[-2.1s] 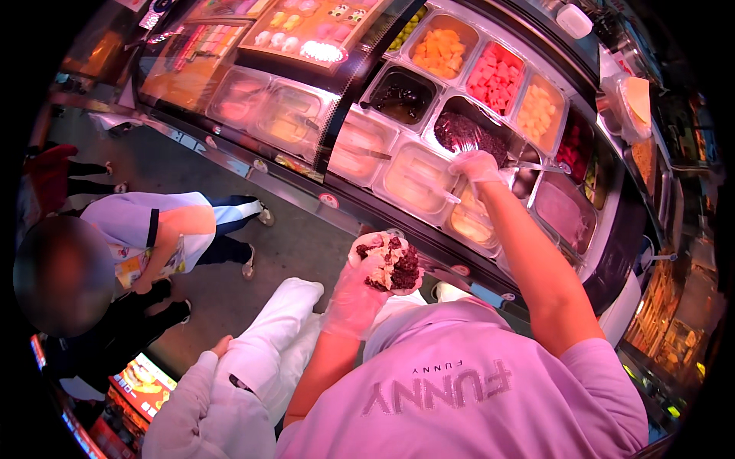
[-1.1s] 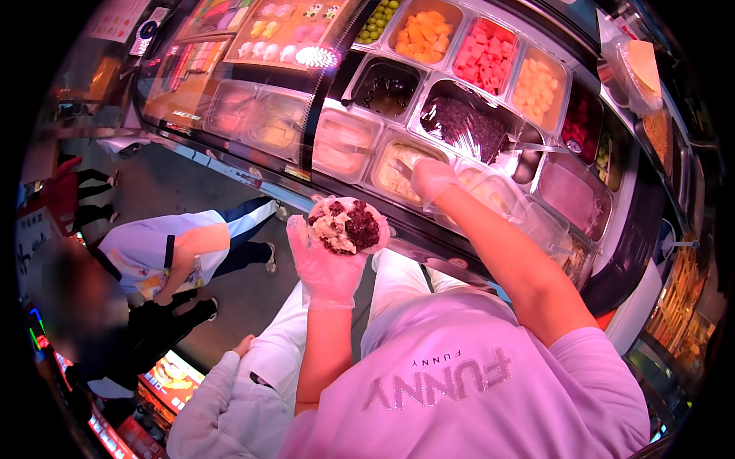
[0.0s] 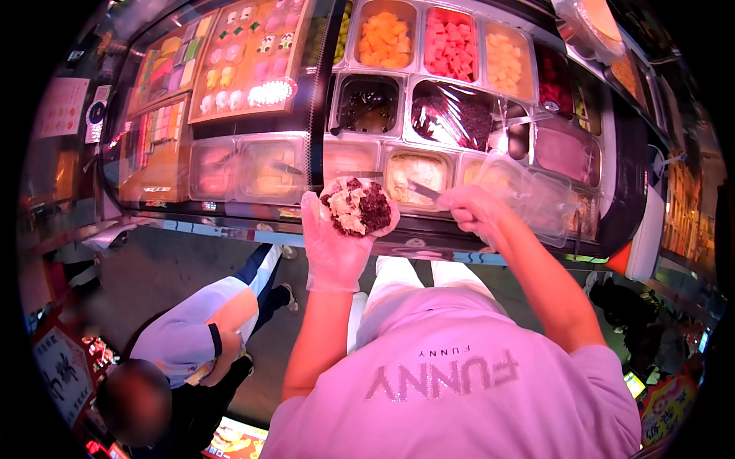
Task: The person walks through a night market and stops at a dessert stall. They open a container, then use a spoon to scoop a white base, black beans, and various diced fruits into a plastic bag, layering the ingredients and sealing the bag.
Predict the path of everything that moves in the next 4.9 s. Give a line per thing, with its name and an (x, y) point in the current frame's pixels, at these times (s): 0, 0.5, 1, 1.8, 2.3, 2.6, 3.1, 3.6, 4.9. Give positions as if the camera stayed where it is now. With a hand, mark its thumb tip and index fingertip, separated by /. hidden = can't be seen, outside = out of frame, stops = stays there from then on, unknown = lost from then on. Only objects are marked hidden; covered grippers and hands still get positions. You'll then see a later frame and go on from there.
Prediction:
dessert wrapper filled with black rice and cream: (359, 207) (432, 173) (430, 165) (429, 177) (394, 173) (361, 195) (337, 218) (381, 201) (368, 202)
metal spatula: (427, 192) (470, 178) (488, 193) (479, 213) (492, 224) (443, 198) (407, 194) (454, 202) (431, 193)
left hand: (305, 200)/(342, 179) (409, 149)/(422, 139) (437, 152)/(430, 137) (418, 165)/(422, 147) (414, 185)/(383, 146) (343, 194)/(342, 164) (345, 232)/(320, 189) (370, 195)/(372, 168) (317, 185)/(360, 164)
right hand: (443, 201)/(448, 208) (488, 228)/(482, 189) (510, 239)/(505, 203) (500, 253)/(494, 217) (495, 264)/(502, 229) (459, 221)/(457, 213) (424, 203)/(426, 200) (472, 243)/(464, 215) (459, 185)/(464, 184)

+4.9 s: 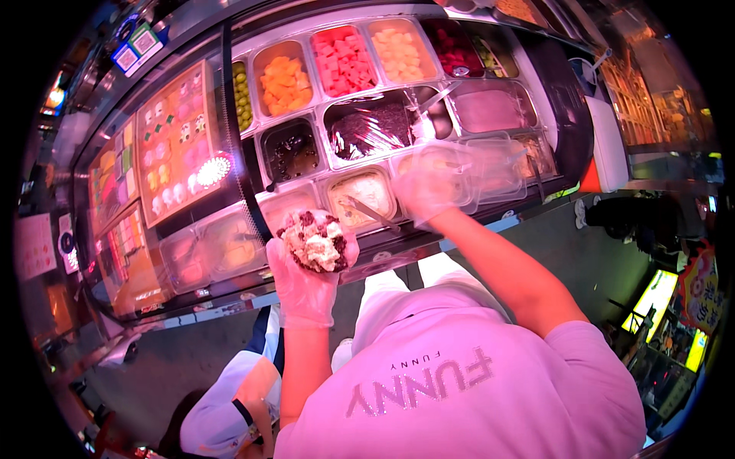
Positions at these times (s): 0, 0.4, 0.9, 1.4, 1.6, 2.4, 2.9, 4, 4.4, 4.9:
dessert wrapper filled with black rice and cream: (315, 241) (307, 224) (307, 226) (327, 235) (331, 236) (495, 176) (527, 177) (500, 122) (495, 104) (489, 92)
small clear plastic lid: (442, 176) (447, 180) (452, 174) (370, 209) (362, 199) stops
small clear plastic lid: (497, 170) (497, 170) (497, 170) (497, 170) (497, 170) (497, 170) (525, 161) (535, 156) stops
left hand: (265, 245)/(296, 211) (250, 230)/(290, 194) (248, 231)/(289, 193) (267, 238)/(312, 204) (276, 235)/(317, 203) (461, 164)/(479, 153) (502, 169)/(510, 158) (468, 107)/(484, 104) (459, 86)/(483, 88) (452, 76)/(477, 78)
right hand: (404, 186)/(409, 183) (471, 181)/(472, 177) (476, 167)/(472, 168) (392, 197)/(389, 200) (379, 191)/(382, 179) (512, 187)/(524, 188) (539, 187)/(537, 188) (513, 112)/(509, 108) (494, 65)/(494, 64) (485, 82)/(482, 83)

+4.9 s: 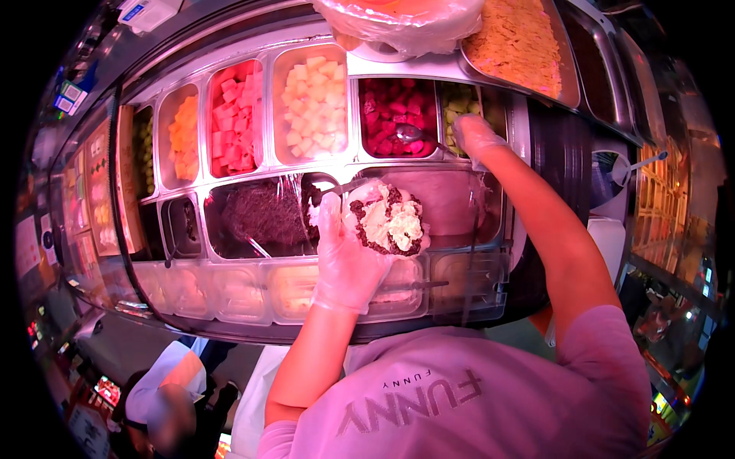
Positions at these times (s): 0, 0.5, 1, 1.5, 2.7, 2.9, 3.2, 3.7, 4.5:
dessert wrapper filled with black rice and cream: (388, 219) (389, 226) (386, 218) (394, 226) (338, 248) (334, 242) (333, 237) (338, 232) (361, 188)
metal spoon: (418, 135) (418, 135) (418, 135) (418, 135) (418, 135) (418, 135) (414, 132) (407, 141) (397, 149)
pale green fruit chunk: hidden hidden hidden (405, 221) (358, 237) (350, 239) (349, 236) (355, 229) (370, 177)
pale green fruit chunk: hidden hidden hidden hidden hidden (317, 243) (314, 235) (319, 227) (339, 183)
left hand: (323, 195)/(385, 183) (329, 201)/(386, 187) (329, 195)/(382, 184) (372, 199)/(395, 184) (337, 248)/(325, 223) (333, 240)/(327, 215) (323, 236)/(326, 212) (325, 227)/(332, 204) (318, 172)/(343, 155)
right hand: (458, 136)/(456, 135) (455, 128)/(454, 123) (462, 130)/(462, 121) (420, 234)/(407, 212) (365, 257)/(347, 247) (397, 177)/(401, 161) (435, 135)/(443, 132) (422, 144)/(431, 143) (439, 167)/(427, 149)

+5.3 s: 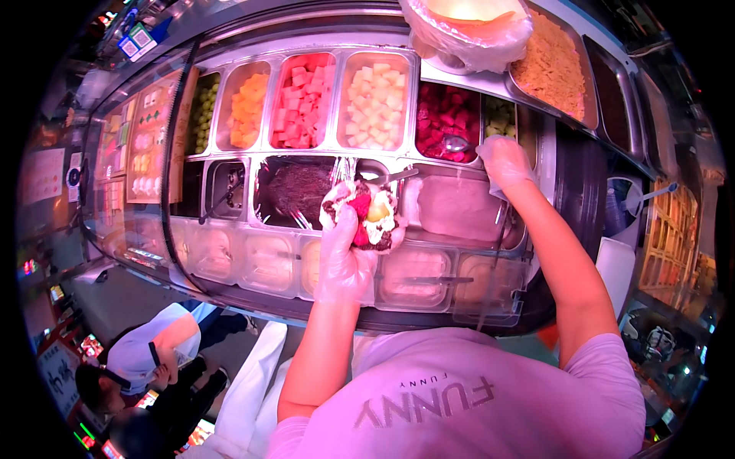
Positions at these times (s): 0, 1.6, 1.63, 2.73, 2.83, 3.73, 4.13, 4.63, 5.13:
dessert wrapper filled with black rice and cream: (363, 216) (260, 206) (264, 203) (244, 194) (240, 193) (239, 190) (243, 198) (236, 196) (236, 186)
pale green fruit chunk: (378, 209) (275, 204) (280, 200) (257, 191) (251, 191) (250, 182) (248, 184) (245, 186) (245, 177)
pale green fruit chunk: (345, 209) (249, 209) (253, 207) hidden hidden (230, 186) (237, 193) (228, 193) (229, 183)
red dragon fruit pieces: (361, 216) (260, 211) (264, 208) (241, 200) (235, 200) (236, 195) (241, 204) (232, 203) (232, 194)
pale melon chunk: hidden hidden hidden hidden hidden (305, 141) (242, 201) (242, 202) (244, 193)
left hand: (340, 205)/(364, 190) (215, 191)/(260, 176) (220, 187)/(263, 173) (227, 183)/(250, 173) (221, 183)/(245, 174) (219, 184)/(238, 170) (224, 191)/(241, 176) (215, 191)/(234, 177) (215, 180)/(233, 167)
right hand: (476, 145)/(486, 146) (385, 121)/(389, 117) (384, 121)/(389, 117) (383, 91)/(386, 95) (408, 101)/(413, 103) (307, 145)/(309, 133) (248, 195)/(257, 190) (320, 119)/(327, 108) (313, 104)/(319, 101)

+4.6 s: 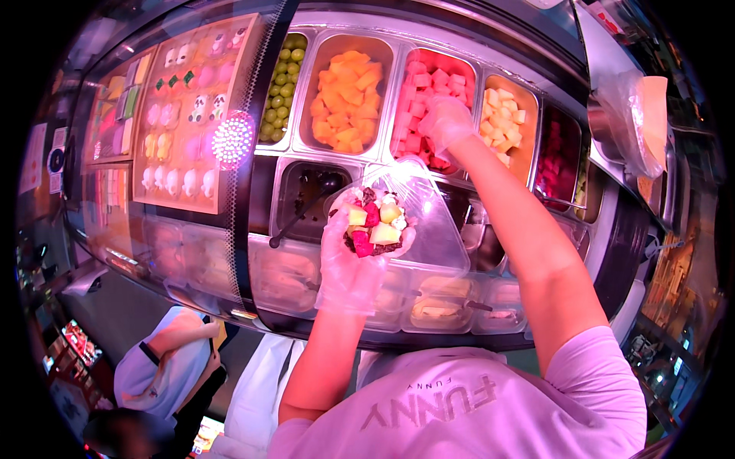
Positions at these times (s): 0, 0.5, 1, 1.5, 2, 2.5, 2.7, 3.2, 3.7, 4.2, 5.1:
dessert wrapper filled with black rice and cream: (372, 223) (371, 208) (362, 228) (329, 221) (336, 210) (357, 179) (366, 163) (362, 163) (356, 181) (344, 187) (321, 247)
large clear plastic lid: (336, 95) (336, 95) (336, 95) (336, 95) (336, 95) (336, 95) (336, 95) (336, 95) (336, 95) (336, 95) (376, 103)
pale green fruit chunk: (389, 212) (388, 199) (379, 197) (369, 195) (358, 193) (379, 168) (389, 152) hidden hidden hidden hidden
pale green fruit chunk: (357, 217) (357, 202) (361, 215) (342, 216) (323, 217) (346, 182) (354, 167) (350, 163) (339, 182) (329, 187) hidden
red dragon fruit pieces: (365, 232) (363, 218) (363, 246) (345, 243) (327, 238) (350, 196) (358, 178) (356, 176) (345, 203) (332, 210) (304, 274)
pale melon chunk: (385, 234) (385, 220) (375, 220) (365, 219) (353, 218) (374, 190) (382, 172) (379, 164) (376, 173) (369, 183) (347, 257)
watermelon cube: hidden hidden hidden hidden (308, 209) (349, 127) (366, 92) (366, 92) (356, 101) (348, 107) (297, 242)
watermelon cube: hidden hidden hidden hidden hidden hidden hidden hidden (360, 184) (350, 195) (322, 268)
left hand: (341, 212)/(362, 193) (339, 195)/(356, 177) (341, 211)/(354, 185) (301, 229)/(330, 203) (305, 207)/(317, 183) (333, 176)/(345, 149) (340, 154)/(351, 134) (333, 155)/(346, 134) (325, 175)/(340, 155) (313, 178)/(330, 153) (293, 240)/(322, 208)
right hand: (426, 124)/(432, 113) (443, 114)/(439, 108) (373, 224)/(364, 178) (334, 269)/(308, 235) (450, 97)/(445, 88) (430, 135)/(429, 122) (438, 116)/(433, 114) (392, 162)/(391, 121) (368, 138)/(346, 106) (359, 130)/(347, 116) (434, 89)/(431, 79)

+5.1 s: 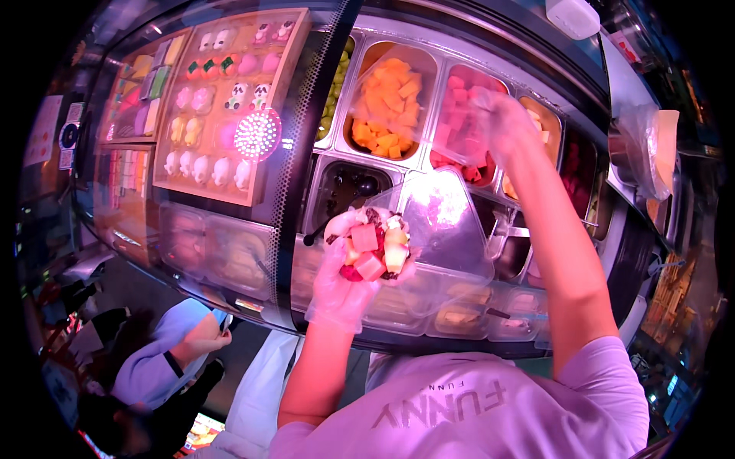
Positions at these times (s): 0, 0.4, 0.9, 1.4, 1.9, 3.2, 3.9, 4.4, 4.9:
dessert wrapper filled with black rice and cream: (370, 246) (361, 249) (376, 231) (369, 215) (364, 222) (360, 213) (359, 203) (367, 207) (367, 211)
large clear plastic lid: (423, 112) (459, 218) (443, 201) stops
red dragon fruit pieces: (350, 272) (341, 277) (359, 257) (356, 239) (355, 242) (346, 239) (357, 232) (351, 236) (352, 239)
pale melon chunk: (395, 257) (384, 261) (404, 239) (397, 222) hidden (384, 215) (388, 215) stops
watermelon cube: (364, 238) (351, 241) (369, 217) (366, 199) hidden (351, 195) (364, 185) (359, 194) (357, 195)
watermelon cube: (369, 266) (359, 271) (379, 248) (375, 230) (375, 233) (361, 227) (369, 218) (367, 227) (369, 229)
mango chunk: hidden hidden hidden hidden hidden hidden (377, 178) (382, 189) (382, 193)
left hand: (344, 237)/(370, 208) (330, 249)/(353, 220) (344, 225)/(370, 198) (341, 204)/(366, 184) (329, 207)/(353, 184) (320, 208)/(350, 182) (323, 195)/(349, 171) (322, 197)/(362, 177) (327, 204)/(363, 185)
right hand: (474, 105)/(470, 95) (505, 194)/(502, 176) (386, 143)/(382, 138) (395, 133)/(389, 130) (355, 188)/(364, 200) (422, 150)/(411, 155) (378, 211)/(380, 153) (364, 125)/(359, 113) (312, 122)/(309, 114)

